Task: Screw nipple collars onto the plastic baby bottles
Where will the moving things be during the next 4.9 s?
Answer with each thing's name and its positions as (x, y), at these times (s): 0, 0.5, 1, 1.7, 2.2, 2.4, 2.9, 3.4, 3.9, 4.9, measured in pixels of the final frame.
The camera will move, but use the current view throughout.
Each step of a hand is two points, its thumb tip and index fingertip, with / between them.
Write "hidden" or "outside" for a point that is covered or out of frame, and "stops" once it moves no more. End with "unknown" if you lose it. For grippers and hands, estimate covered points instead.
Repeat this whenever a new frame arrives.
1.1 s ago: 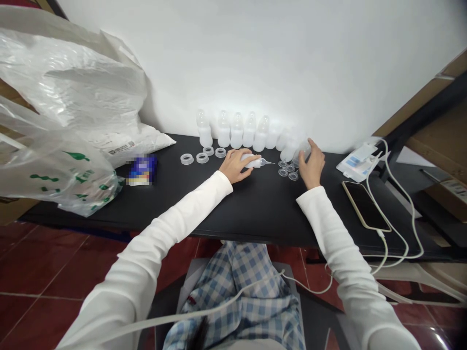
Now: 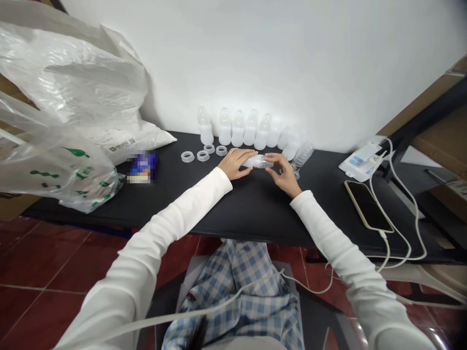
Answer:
translucent baby bottle: (251, 161) (252, 163) (254, 163) (237, 138) stops
clear bottle cap: (267, 162) (267, 163) (269, 163) (239, 118) (239, 117) (237, 122) stops
translucent collar ring: (187, 156) (187, 156) (187, 156) (187, 156) (187, 156) (187, 156) (190, 155) (243, 161) (253, 159) (264, 168)
clear silicone nipple: hidden hidden hidden hidden hidden (278, 166) (265, 170) stops
left hand: (251, 167)/(257, 154) (253, 169)/(258, 154) (261, 172)/(265, 156) (240, 143)/(232, 135) (237, 140)/(228, 129) (225, 146)/(222, 133) (200, 154)/(192, 158) (240, 152)/(237, 158) (248, 151)/(247, 159) (266, 159)/(260, 165)
right hand: (265, 168)/(265, 160) (266, 166)/(261, 157) (270, 158)/(268, 158) (275, 164)/(275, 165) (280, 168)/(276, 164) (281, 168)/(274, 163) (260, 171)/(265, 157) (263, 169)/(267, 153) (264, 165)/(268, 161) (264, 163)/(265, 162)

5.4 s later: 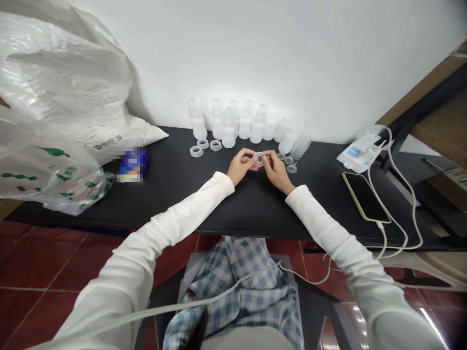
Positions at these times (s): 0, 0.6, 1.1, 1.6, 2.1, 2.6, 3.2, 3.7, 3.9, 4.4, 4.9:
translucent collar ring: (258, 159) (257, 162) (257, 162) (256, 162) (256, 162) (254, 159) (267, 152) (275, 149) stops
clear silicone nipple: (260, 160) (258, 163) (258, 164) (257, 164) (257, 164) (258, 156) (272, 154) (281, 153) stops
capped translucent baby bottle: (258, 125) (258, 125) (258, 125) (258, 125) (258, 125) (258, 125) (258, 125) (259, 121) (261, 124) (253, 155) (239, 133)
left hand: (262, 157)/(255, 156) (261, 160)/(256, 159) (258, 162)/(253, 159) (256, 166)/(254, 159) (257, 164)/(253, 159) (255, 158)/(252, 156) (244, 157)/(249, 147) (265, 134)/(254, 122) (264, 137)/(255, 127) (243, 162)/(247, 148) (244, 143)/(234, 133)
right hand: (261, 157)/(260, 157) (257, 159)/(262, 162) (256, 160)/(260, 160) (255, 162)/(262, 162) (256, 160)/(262, 161) (257, 163)/(261, 153) (265, 157)/(270, 151) (275, 149)/(281, 148) stops

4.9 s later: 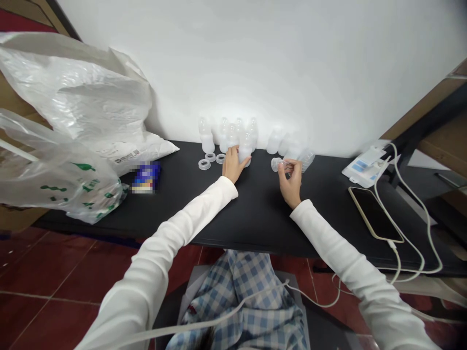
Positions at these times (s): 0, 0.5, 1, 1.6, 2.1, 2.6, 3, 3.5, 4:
translucent collar ring: (277, 164) (276, 165) (278, 165) (280, 165) (280, 164) (273, 163) (266, 169) stops
clear silicone nipple: (282, 166) (282, 167) (285, 166) (286, 166) (287, 164) (279, 164) (273, 169) (269, 173) (271, 173)
capped translucent baby bottle: (245, 148) (243, 137) stops
translucent baby bottle: (274, 143) (274, 143) (274, 143) (275, 142) (264, 158) (256, 166) (251, 168) stops
left hand: (249, 157)/(240, 147) (252, 151)/(254, 146) (260, 126)/(259, 114) (275, 141)/(281, 128) (269, 163)/(267, 146) (254, 175)/(258, 158) (251, 169)/(250, 155) (241, 154)/(244, 165) (245, 156)/(246, 163)
right hand: (281, 164)/(284, 161) (279, 165)/(283, 163) (281, 165)/(284, 163) (283, 164)/(286, 162) (284, 163)/(287, 161) (277, 166)/(279, 160) (270, 171)/(271, 166) (267, 176)/(266, 171) (266, 175)/(268, 163)

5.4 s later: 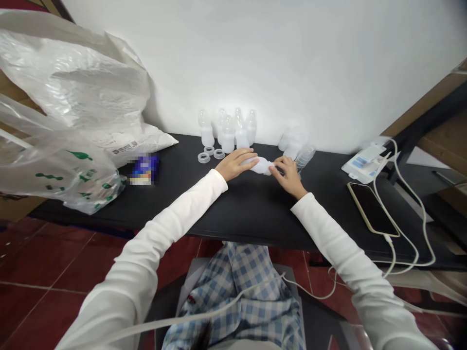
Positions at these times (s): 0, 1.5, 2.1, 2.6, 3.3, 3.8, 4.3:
translucent collar ring: (269, 168) (266, 159) (260, 168) (270, 170) (269, 171) (268, 171) (247, 138)
clear silicone nipple: hidden (273, 159) (267, 168) hidden hidden hidden (253, 136)
translucent baby bottle: (255, 164) (252, 162) (248, 169) (259, 169) (256, 171) (255, 170) (235, 139)
clear bottle cap: hidden (278, 158) (274, 168) (277, 171) (276, 171) (274, 171) (253, 137)
left hand: (248, 166)/(259, 161) (250, 168)/(251, 155) (253, 176)/(253, 162) (256, 176)/(261, 165) (254, 165)/(255, 167) (256, 178)/(258, 160) (232, 145)/(227, 132)
right hand: (269, 167)/(268, 169) (282, 159)/(283, 151) (276, 166)/(274, 161) (280, 158)/(280, 172) (275, 164)/(275, 170) (273, 162)/(274, 172) (269, 167)/(269, 157)

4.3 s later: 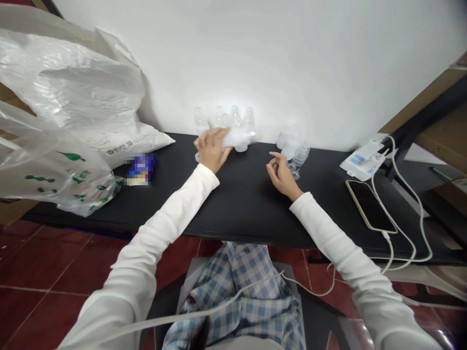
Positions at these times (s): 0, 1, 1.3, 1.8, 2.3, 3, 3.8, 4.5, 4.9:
translucent collar ring: (244, 136) (185, 127) stops
clear silicone nipple: (251, 134) (183, 120) stops
translucent baby bottle: (232, 138) (188, 139) stops
clear bottle cap: (251, 135) (183, 120) stops
translucent collar ring: (198, 157) (200, 157) (200, 157) (244, 168) (253, 161) (255, 158) (253, 164) stops
clear silicone nipple: (296, 175) (295, 168) (295, 166) (271, 162) (258, 167) (258, 160) (253, 166) stops
left hand: (230, 144)/(225, 131) (209, 155)/(201, 143) (215, 163)/(211, 152) (246, 173)/(245, 164) (250, 154)/(249, 159) (258, 154)/(257, 151) (253, 162)/(254, 159) stops
right hand: (267, 166)/(267, 155) (286, 170)/(289, 168) (294, 169)/(292, 165) (276, 160)/(271, 153) (261, 164)/(259, 161) (258, 153)/(263, 150) (252, 160)/(257, 162) stops

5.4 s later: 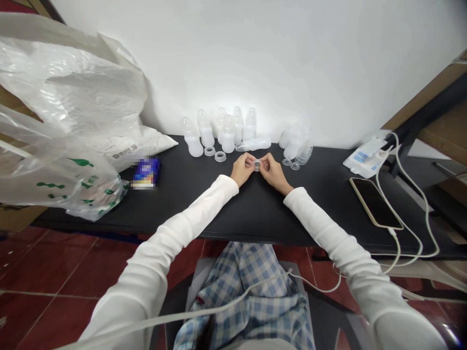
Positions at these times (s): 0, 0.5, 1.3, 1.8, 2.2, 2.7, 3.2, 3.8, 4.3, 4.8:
capped translucent baby bottle: (254, 144) (254, 144) (254, 144) (254, 144) (254, 144) (254, 144) (257, 143) (256, 142) (246, 142) (246, 135)
translucent collar ring: (257, 164) (258, 164) (258, 163) (257, 164) (258, 164) (256, 165) (276, 152) (285, 151) (290, 151) (310, 148)
clear silicone nipple: (258, 166) (258, 166) (259, 163) (258, 166) (259, 165) (257, 166) (283, 153) (288, 154) (295, 154) (314, 143)
left hand: (255, 166)/(255, 162) (256, 165)/(254, 161) (259, 165)/(254, 160) (257, 165)/(254, 163) (258, 167)/(256, 161) (257, 168)/(254, 162) (251, 153)/(254, 141) (256, 151)/(258, 139) (263, 131)/(263, 125) (301, 149)/(291, 141)
right hand: (256, 163)/(261, 164) (256, 161)/(261, 162) (257, 162)/(261, 159) (256, 163)/(258, 161) (258, 162)/(260, 161) (256, 162)/(260, 163) (277, 152)/(280, 150) (282, 151)/(288, 147) (287, 147)/(296, 147) (309, 145)/(311, 138)

